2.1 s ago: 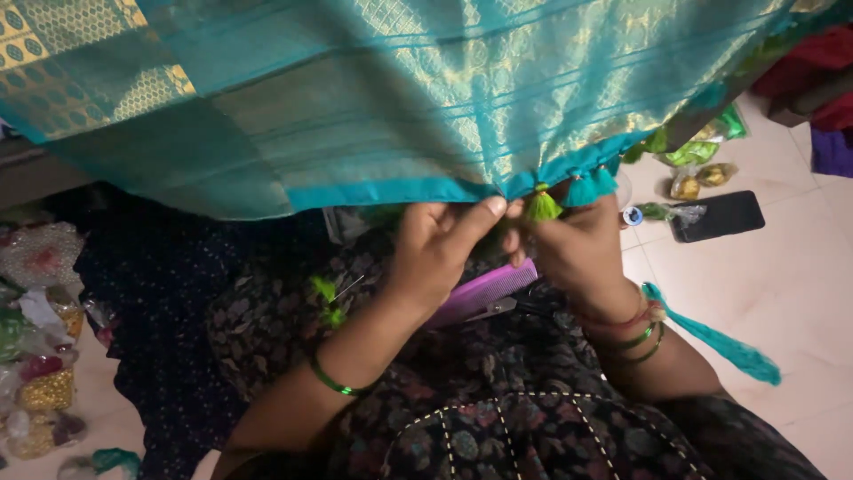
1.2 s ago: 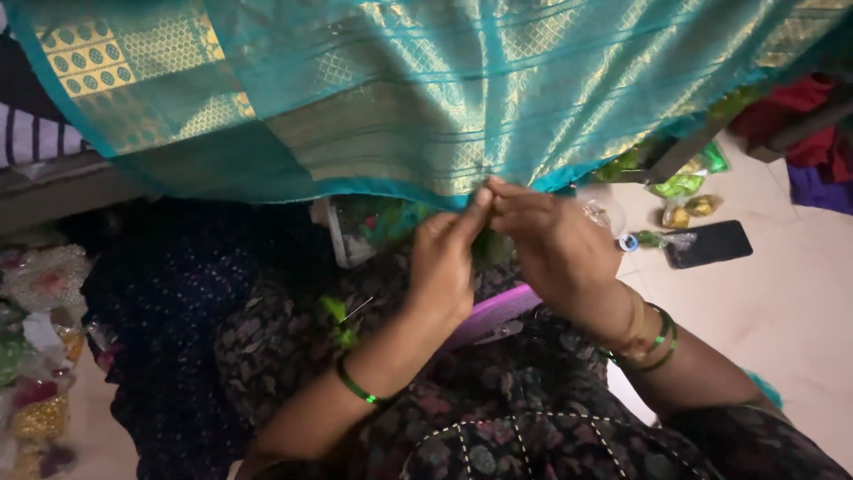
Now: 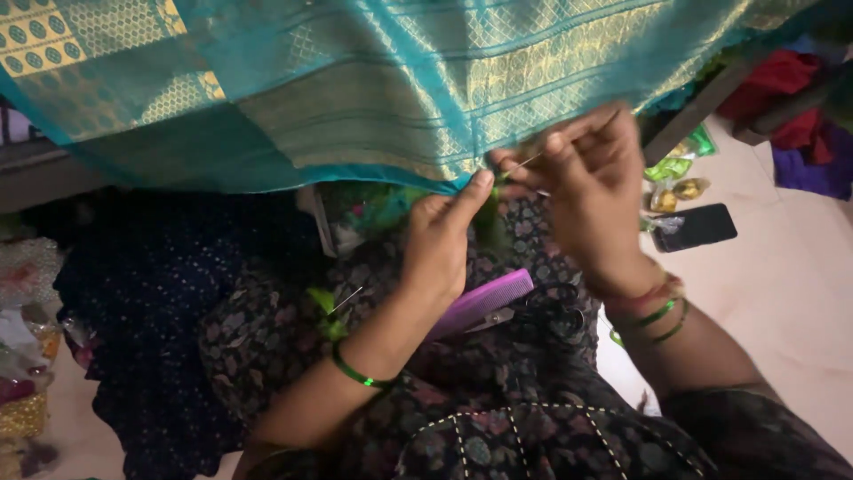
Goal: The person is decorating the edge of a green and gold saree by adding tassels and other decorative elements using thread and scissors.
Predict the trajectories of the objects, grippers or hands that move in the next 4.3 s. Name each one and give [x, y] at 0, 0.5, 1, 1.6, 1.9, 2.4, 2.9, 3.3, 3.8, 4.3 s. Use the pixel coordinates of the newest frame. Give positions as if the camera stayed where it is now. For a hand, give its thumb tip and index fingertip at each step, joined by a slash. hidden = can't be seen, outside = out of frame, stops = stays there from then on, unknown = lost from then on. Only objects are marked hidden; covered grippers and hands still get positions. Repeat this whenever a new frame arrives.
teal and gold saree: [429, 87] [419, 84] [417, 96] [418, 71] [414, 88] [442, 126] [453, 82] [440, 73] [441, 72] [412, 46]
pink plastic comb: [480, 301] [480, 301] [480, 301] [480, 301] [480, 301] [465, 301] [555, 164] [541, 186] [533, 265] [456, 315]
green tassel thread bunch: [490, 220] [592, 120] [550, 259] [478, 204] [477, 201] [484, 182] [476, 195] [472, 171] [475, 201] [467, 203]
thin metal threading needle: [530, 159] [740, 48] [608, 324] hidden hidden hidden hidden hidden hidden hidden
left hand: [485, 176]/[507, 176] [475, 180]/[476, 208] [475, 208]/[485, 193] [473, 208]/[479, 201] [475, 168]/[470, 173] [488, 149]/[495, 154] [490, 145]/[492, 154] [483, 143]/[486, 156] [487, 152]/[490, 163] [470, 175]/[476, 174]
right hand: [558, 129]/[570, 125] [801, 76]/[764, 74] [669, 290]/[653, 286] [495, 167]/[484, 173] [488, 184]/[476, 190] [477, 308]/[461, 290] [564, 178]/[547, 158] [549, 189]/[527, 171] [544, 276]/[530, 265] [480, 137]/[471, 143]

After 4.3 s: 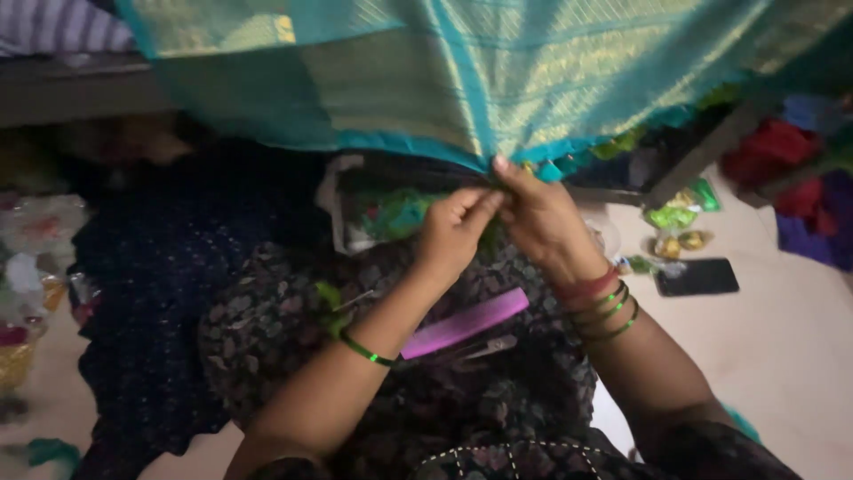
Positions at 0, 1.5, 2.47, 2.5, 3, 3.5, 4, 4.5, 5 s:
teal and gold saree: [460, 69] [484, 89] [488, 63] [488, 64] [488, 83] [478, 80] [498, 79] [480, 99] [478, 103]
green tassel thread bunch: [492, 224] [514, 209] [529, 227] [525, 226] [517, 241] [516, 230] [519, 230] [511, 213] [506, 218]
sewing needle with fine thread: hidden hidden hidden hidden hidden hidden [546, 222] [539, 233] [531, 243]
left hand: [498, 198]/[504, 197] [511, 203]/[526, 207] [535, 197]/[540, 195] [535, 198]/[537, 200] [536, 203]/[530, 209] [536, 199]/[530, 206] [528, 196]/[537, 201] [504, 185]/[518, 191] [512, 208]/[521, 209]
right hand: [513, 162]/[504, 167] [534, 207]/[510, 212] [574, 190]/[578, 185] [580, 170]/[585, 169] unknown

